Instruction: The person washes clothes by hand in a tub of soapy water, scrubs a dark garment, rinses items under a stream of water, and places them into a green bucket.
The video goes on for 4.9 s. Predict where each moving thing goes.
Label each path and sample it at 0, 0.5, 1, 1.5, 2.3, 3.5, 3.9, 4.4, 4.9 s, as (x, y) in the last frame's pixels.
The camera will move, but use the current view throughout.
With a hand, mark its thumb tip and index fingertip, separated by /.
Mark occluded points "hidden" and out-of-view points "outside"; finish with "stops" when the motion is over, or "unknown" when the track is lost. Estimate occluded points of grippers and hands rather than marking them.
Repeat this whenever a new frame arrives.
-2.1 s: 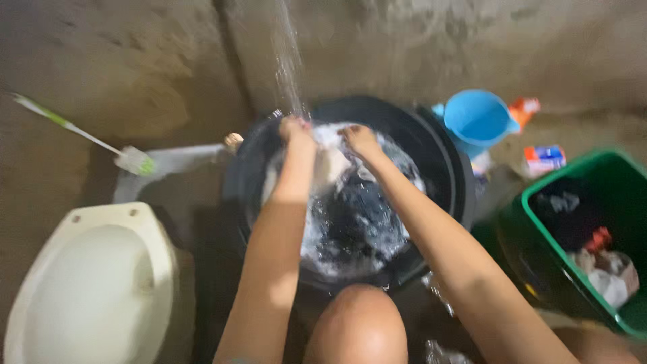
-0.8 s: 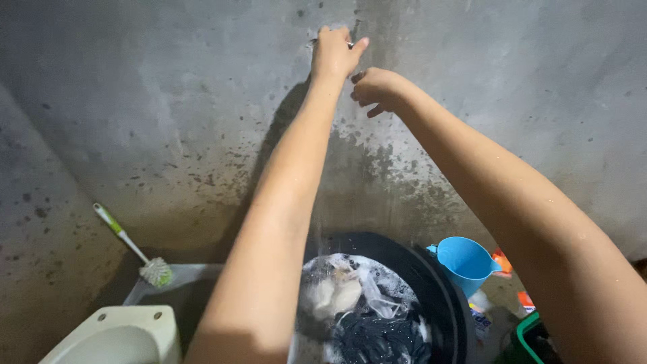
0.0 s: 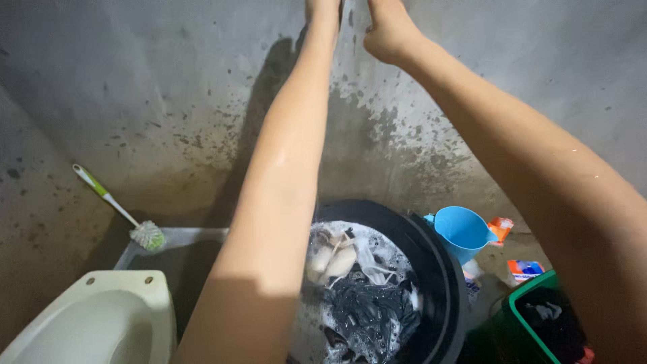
beige bra: (332, 258) (332, 258) (334, 254) (326, 286) (332, 269) (379, 254) (369, 256) (418, 233) (483, 256)
left hand: (337, 13)/(338, 15) (309, 108)/(316, 106) (333, 263)/(332, 248) (320, 302)/(310, 295) (325, 278)/(315, 268) (371, 283)/(362, 257) (344, 239)/(364, 237) (413, 214)/(409, 225) (489, 240)/(476, 243)
right hand: (380, 29)/outside (374, 106)/(375, 82) (349, 268)/(348, 246) (343, 309)/(341, 306) (348, 278)/(347, 264) (383, 233)/(389, 221) (361, 241)/(364, 240) (425, 226)/(416, 230) (504, 237)/(480, 237)

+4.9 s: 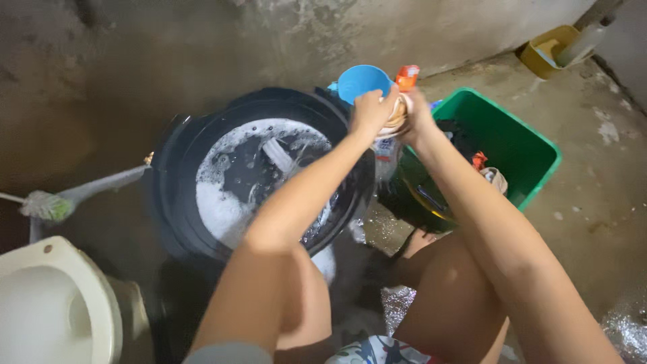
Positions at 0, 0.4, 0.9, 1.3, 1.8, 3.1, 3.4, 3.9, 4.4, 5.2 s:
beige bra: (396, 113) (448, 141) (461, 162) stops
black shorts with white waistband: (283, 159) (283, 159) (296, 172) (294, 185) (295, 178) (305, 127) (337, 142) (343, 175) (438, 130) (438, 151)
left hand: (396, 94)/(385, 101) (438, 108)/(433, 106) (291, 150)/(297, 146) (276, 193)/(283, 173) (290, 154)/(274, 138) (268, 119)/(265, 116) (327, 154)/(323, 147) (348, 196)/(344, 187) (438, 116)/(430, 115) (402, 139)/(393, 147)
right hand: (411, 87)/(389, 94) (481, 116)/(471, 119) (325, 154)/(323, 148) (299, 193)/(301, 178) (296, 207)/(304, 162) (308, 100)/(293, 104) (314, 117)/(307, 121) (331, 164)/(330, 166) (443, 123)/(441, 126) (462, 160)/(469, 159)

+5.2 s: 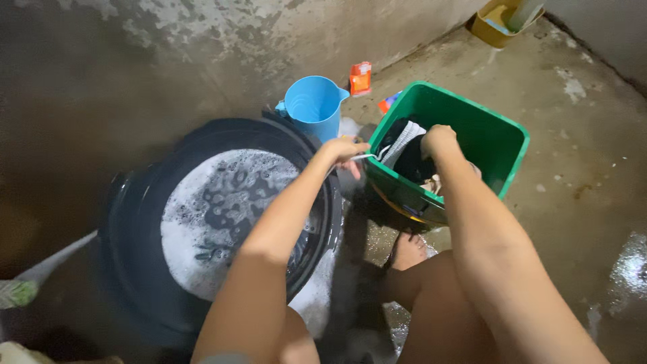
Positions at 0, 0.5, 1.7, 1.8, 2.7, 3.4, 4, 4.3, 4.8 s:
black shorts with white waistband: (406, 150) (414, 150) (434, 147) stops
dark grey garment: hidden hidden (290, 216) (284, 214) (214, 202) (229, 224) (226, 206) (247, 223) (341, 164)
left hand: (365, 148)/(359, 157) (395, 74)/(398, 44) (242, 242)/(238, 216) (238, 239)/(226, 217) (203, 203)/(184, 181) (203, 226)/(223, 209) (254, 209)/(243, 198) (298, 264)/(292, 249) (346, 151)/(335, 145)
right hand: (431, 156)/(438, 152) (404, 87)/(397, 85) (307, 209)/(300, 206) (300, 207)/(294, 196) (266, 232)/(265, 191) (239, 201)/(246, 183) (261, 197)/(254, 193) (271, 193)/(265, 194) (361, 147)/(360, 147)

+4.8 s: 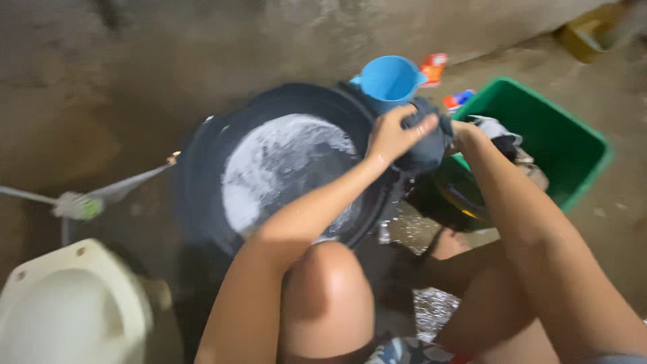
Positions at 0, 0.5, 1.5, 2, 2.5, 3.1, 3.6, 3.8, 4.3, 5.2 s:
black plastic tub: (288, 177) (288, 177) (281, 185) (245, 190) (219, 202) (253, 204) (317, 190) (320, 181) (288, 178) (277, 179)
dark grey garment: (423, 136) (512, 137) (498, 147) stops
left hand: (435, 124)/(421, 117) (463, 133)/(452, 111) (389, 187)/(371, 153) (302, 189)/(293, 154) (253, 202)/(247, 170) (272, 189)/(251, 158) (274, 183)/(249, 152) (265, 173)/(247, 144) (224, 180)/(205, 151) (149, 42)/(160, 40)
right hand: (427, 133)/(424, 133) (531, 138)/(541, 136) (375, 142)/(392, 155) (298, 149)/(326, 164) (254, 157)/(278, 172) (252, 143)/(286, 147) (243, 112)/(277, 109) (225, 116)/(246, 100) (169, 136)/(189, 113) (355, 85)/(368, 90)

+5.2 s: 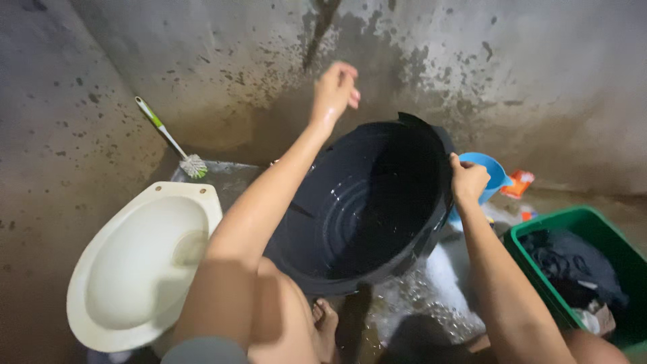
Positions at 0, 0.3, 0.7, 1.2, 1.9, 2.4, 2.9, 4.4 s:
green rectangular bucket: (576, 273) (576, 273) (576, 273) (576, 273) (576, 273) (576, 273) (576, 273) (579, 258)
left hand: (348, 77)/(354, 78) (356, 144)/(359, 144) (348, 10)/(351, 3) outside outside (338, 136)/(350, 136) (339, 148)/(344, 155) (358, 179)/(360, 174)
right hand: (452, 155)/(460, 164) (458, 183)/(466, 199) (424, 122)/(426, 118) (372, 9)/(360, 11) (354, 50)/(349, 53) (378, 134)/(377, 140) (421, 212)/(416, 206) (504, 221)/(525, 214)

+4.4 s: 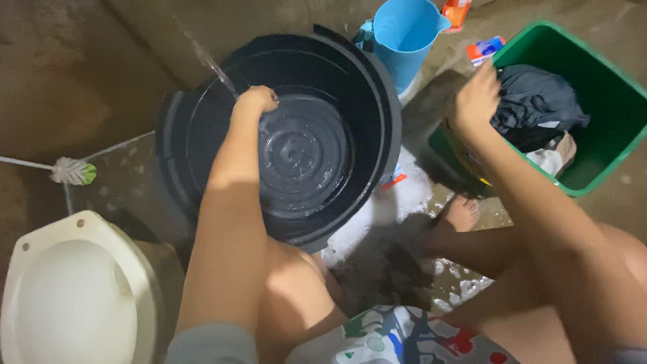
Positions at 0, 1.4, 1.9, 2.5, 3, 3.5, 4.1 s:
black shorts with white waistband: (536, 133) (536, 133) (536, 133) (456, 135) (447, 138) (448, 133) (437, 113)
dark grey garment: (536, 101) (467, 106) (454, 91) (287, 79) (272, 139) stops
green rectangular bucket: (546, 111) (488, 120) stops
left hand: (273, 107)/(274, 97) (464, 139)/(481, 105) (440, 43)/(436, 33) outside (213, 41)/(214, 40) (219, 61)/(217, 55) (361, 95)/(386, 31)
right hand: (456, 92)/(478, 72) (463, 122)/(457, 103) (475, 139)/(494, 108) (456, 146)/(461, 112) (466, 151)/(454, 118) (479, 156)/(471, 128) (438, 96)/(440, 66)

